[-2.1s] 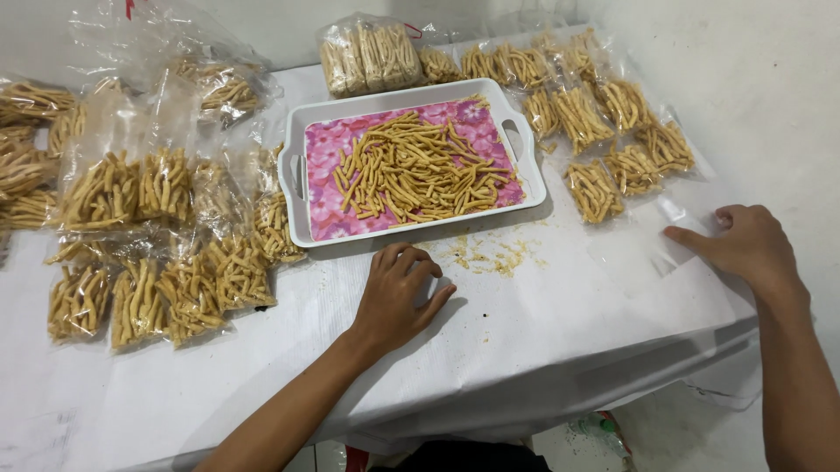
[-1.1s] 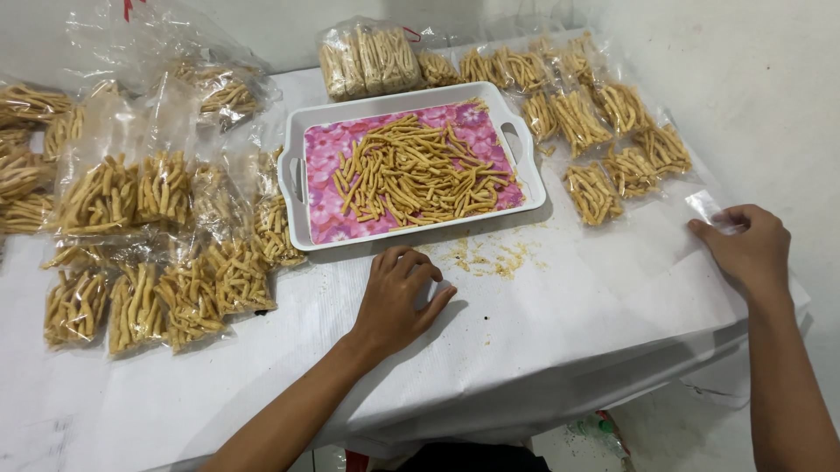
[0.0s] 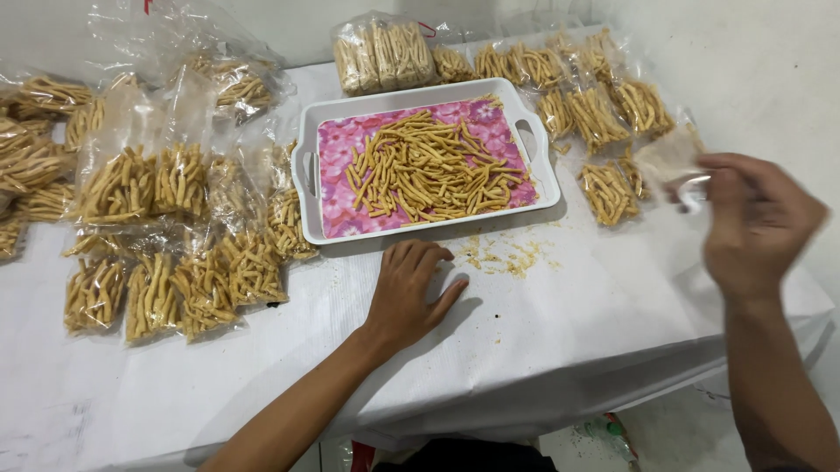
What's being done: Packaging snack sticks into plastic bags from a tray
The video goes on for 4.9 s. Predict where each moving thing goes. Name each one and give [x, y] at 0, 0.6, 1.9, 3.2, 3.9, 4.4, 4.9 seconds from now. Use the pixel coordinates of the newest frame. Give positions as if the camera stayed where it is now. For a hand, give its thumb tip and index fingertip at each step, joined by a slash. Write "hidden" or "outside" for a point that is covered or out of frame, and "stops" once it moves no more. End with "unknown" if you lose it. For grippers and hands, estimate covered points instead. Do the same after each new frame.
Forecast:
clear plastic bag: [672, 168] [425, 228] [429, 327] [430, 312] [433, 310] [421, 283] [430, 266]
left hand: [465, 279]/[450, 260] [411, 234]/[396, 240] [440, 253]/[440, 247] [421, 235]/[427, 237] [434, 247]/[420, 220] [413, 232]/[429, 233] [440, 259]/[427, 210]
right hand: [722, 161]/[705, 159] [464, 175]/[463, 187] [436, 242]/[438, 244] [436, 233]/[443, 245] [438, 231]/[437, 236] [441, 248]/[443, 248] [444, 234]/[443, 234]

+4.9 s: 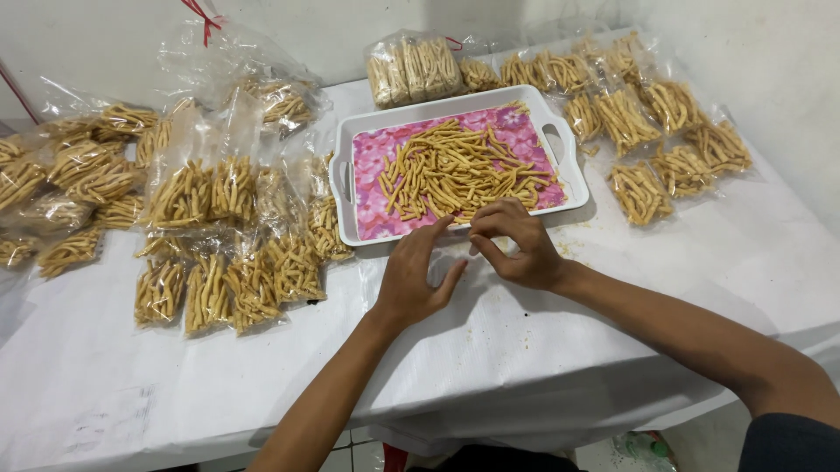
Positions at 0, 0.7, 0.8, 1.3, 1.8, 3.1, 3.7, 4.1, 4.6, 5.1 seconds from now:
clear plastic bag: [457, 269] [448, 248] [450, 247] [451, 263] [471, 288] [463, 286] [460, 284] [456, 264] [443, 254] [451, 247]
left hand: [466, 262]/[454, 214] [431, 262]/[437, 201] [435, 256]/[439, 203] [463, 265]/[457, 219] [483, 286]/[487, 257] [482, 306]/[474, 266] [473, 318]/[471, 252] [443, 272]/[447, 232] [431, 276]/[432, 234] [439, 279]/[433, 233]
right hand: [470, 238]/[469, 238] [470, 253]/[472, 246] [466, 255]/[469, 245] [457, 266]/[450, 258] [457, 311]/[464, 290] [451, 320]/[428, 314] [457, 314]/[446, 295] [465, 288]/[433, 272] [462, 268]/[443, 266] [476, 255]/[475, 257]

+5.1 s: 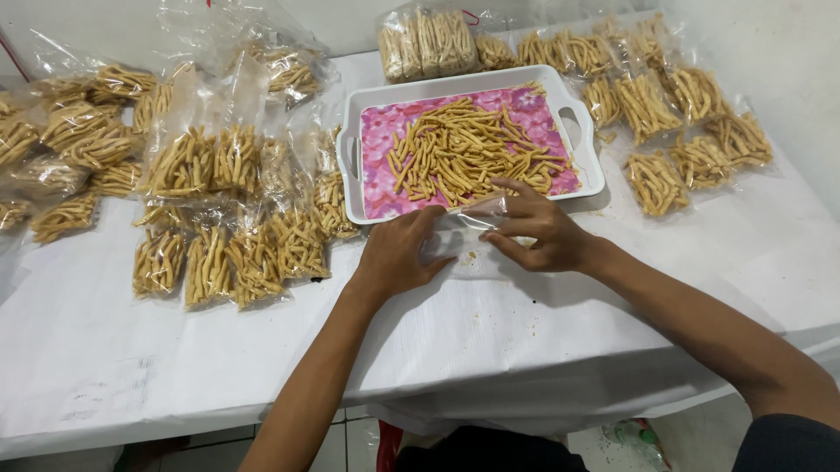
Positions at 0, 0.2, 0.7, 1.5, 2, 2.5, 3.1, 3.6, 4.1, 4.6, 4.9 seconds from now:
clear plastic bag: [462, 229] [465, 223] [462, 211] [462, 211] [459, 206] [466, 202] [463, 198] [456, 183] [457, 184] [476, 197] [473, 189]
yellow snack stick: hidden hidden hidden [533, 152] [538, 150] [501, 181] [435, 233] [419, 226] hidden hidden hidden
yellow snack stick: hidden hidden hidden hidden hidden hidden hidden hidden [533, 168] [526, 156] [537, 152]
left hand: [448, 261]/[444, 214] [448, 256]/[442, 213] [455, 240]/[442, 198] [455, 238]/[441, 202] [462, 244]/[435, 198] [456, 239]/[434, 194] [443, 234]/[429, 180] [427, 225]/[416, 186] [431, 215]/[417, 188] [445, 246]/[439, 211] [441, 237]/[433, 207]
right hand: [489, 238]/[487, 240] [503, 222]/[504, 221] [531, 180]/[530, 153] [539, 150]/[536, 145] [549, 145]/[543, 140] [509, 183]/[512, 171] [509, 192]/[505, 191] [536, 162]/[541, 140] [539, 177]/[536, 162] [522, 156]/[527, 151] [552, 144]/[551, 145]

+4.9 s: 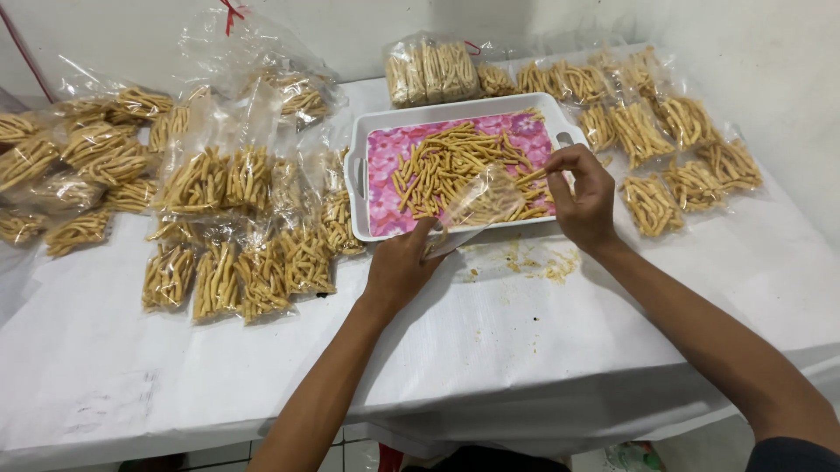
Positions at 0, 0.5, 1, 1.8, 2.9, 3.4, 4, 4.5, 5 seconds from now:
clear plastic bag: [472, 210] [472, 211] [475, 223] [468, 226] [460, 209] [462, 219] stops
yellow snack stick: [534, 176] [502, 191] [471, 228] [436, 246] hidden hidden hidden hidden hidden
left hand: [442, 256]/[434, 227] [457, 253]/[440, 227] [464, 262]/[450, 229] [455, 257]/[438, 224] [436, 255]/[431, 214] [445, 256]/[435, 220] [439, 255]/[432, 223] [448, 257]/[435, 223] [449, 254]/[434, 220]
right hand: [548, 169]/[547, 169] [519, 188]/[521, 179] [498, 215]/[503, 214] [515, 236]/[501, 244] [526, 217]/[542, 182] [533, 199]/[533, 186] [536, 188]/[541, 178] [533, 183]/[538, 165] [524, 193]/[523, 177]

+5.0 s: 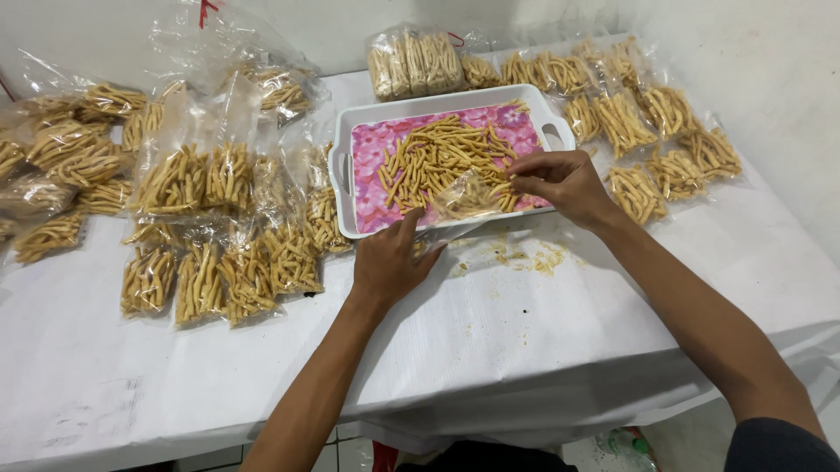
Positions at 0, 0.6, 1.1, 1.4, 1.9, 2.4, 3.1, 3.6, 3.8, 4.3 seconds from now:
clear plastic bag: [454, 210] [456, 216] [457, 221] [458, 226] [459, 213] [447, 209] [459, 216] [460, 222] [457, 222] [477, 236]
small bunch of snack sticks: [504, 187] [485, 210] [474, 209] [478, 221] [460, 229] [428, 236] [423, 244] [423, 243] [426, 248] [458, 268]
left hand: [439, 249]/[423, 215] [444, 255]/[428, 221] [445, 254]/[430, 225] [446, 259]/[434, 226] [444, 257]/[426, 213] [425, 253]/[419, 215] [420, 253]/[421, 224] [445, 246]/[421, 238] [449, 255]/[424, 224] [424, 229]/[420, 229]
right hand: [513, 186]/[512, 169] [497, 207]/[498, 198] [501, 212]/[480, 193] [496, 214]/[485, 153] [499, 208]/[490, 153] [512, 190]/[526, 153] [518, 193]/[516, 178] [526, 173]/[518, 168] [520, 164]/[519, 161] [510, 195]/[506, 201]

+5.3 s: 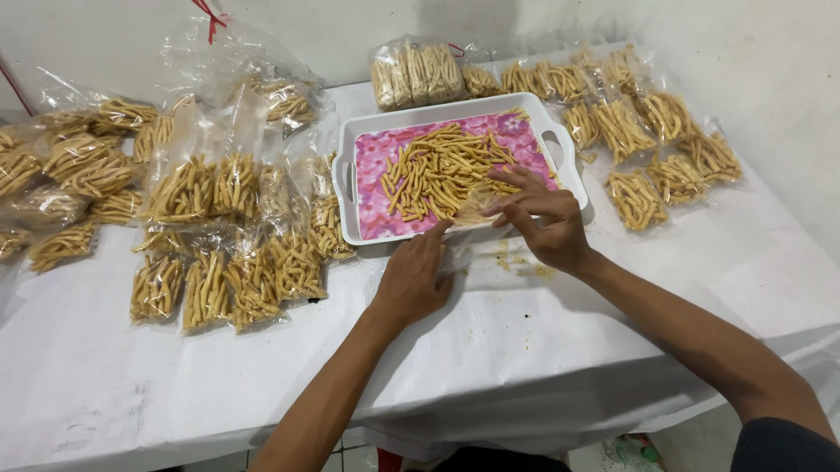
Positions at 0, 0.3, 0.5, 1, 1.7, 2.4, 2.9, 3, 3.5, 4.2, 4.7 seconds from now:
clear plastic bag: [472, 226] [430, 212] [435, 217] [423, 212] [431, 264] [443, 294] [444, 292] [445, 293] [443, 290] [476, 277] [471, 286]
pile of loose snack sticks: [451, 173] [451, 173] [451, 173] [451, 173] [451, 174] [450, 164] [454, 159] [454, 157] [455, 155] [454, 163] [463, 164]
small bunch of snack sticks: hidden hidden hidden hidden [385, 273] [397, 284] [396, 283] [398, 285] [396, 283] [453, 301] [451, 310]
left hand: [447, 279]/[449, 220] [441, 250]/[427, 219] [442, 256]/[419, 213] [406, 248]/[400, 212] [404, 272]/[394, 243] [415, 284]/[410, 261] [417, 284]/[414, 256] [421, 285]/[415, 261] [418, 284]/[411, 260] [434, 189]/[381, 174] [440, 140]/[396, 141]
right hand: [501, 204]/[495, 228] [526, 178]/[537, 198] [518, 191]/[533, 211] [513, 191]/[525, 219] [509, 158]/[479, 194] [448, 183]/[425, 219] [439, 185]/[417, 199] [441, 189]/[420, 202] [416, 187]/[399, 194] [518, 248]/[517, 253] [519, 250]/[514, 259]

